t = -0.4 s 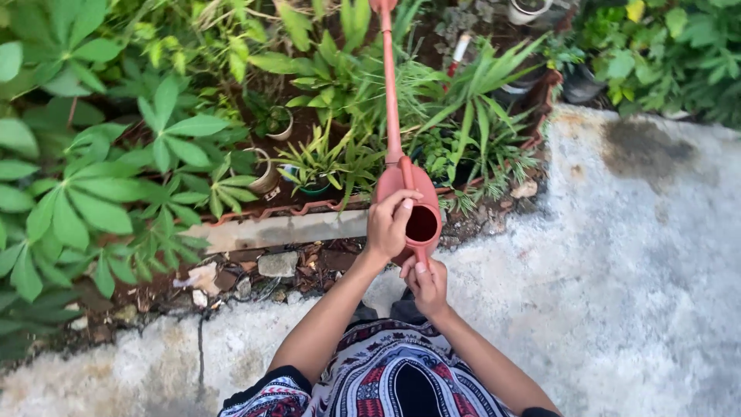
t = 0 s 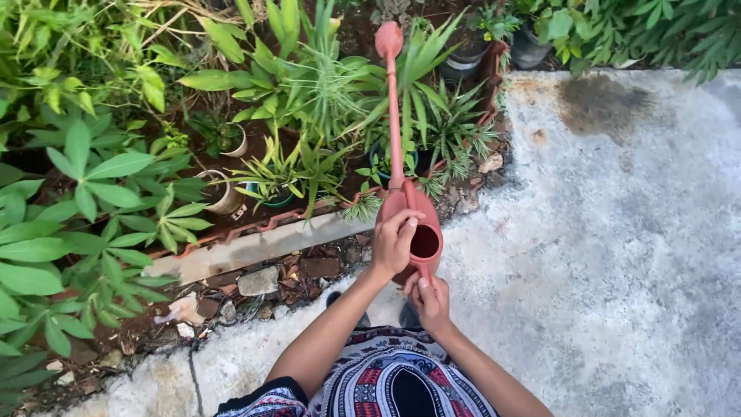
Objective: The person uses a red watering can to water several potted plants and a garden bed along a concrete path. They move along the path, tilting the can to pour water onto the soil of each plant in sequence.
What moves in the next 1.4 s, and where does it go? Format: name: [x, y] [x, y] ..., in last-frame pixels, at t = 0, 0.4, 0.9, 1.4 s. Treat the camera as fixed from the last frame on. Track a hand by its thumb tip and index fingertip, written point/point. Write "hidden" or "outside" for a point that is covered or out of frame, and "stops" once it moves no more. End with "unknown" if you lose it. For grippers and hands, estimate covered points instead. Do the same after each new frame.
red watering can: [408, 217] [445, 207] [482, 194] [472, 146]
left hand: [412, 221]/[424, 218] [451, 215]/[461, 211] [487, 194]/[496, 191] [475, 137]/[483, 138]
right hand: [425, 277]/[407, 292] [460, 271]/[441, 286] [502, 241]/[482, 259] [486, 179]/[476, 191]

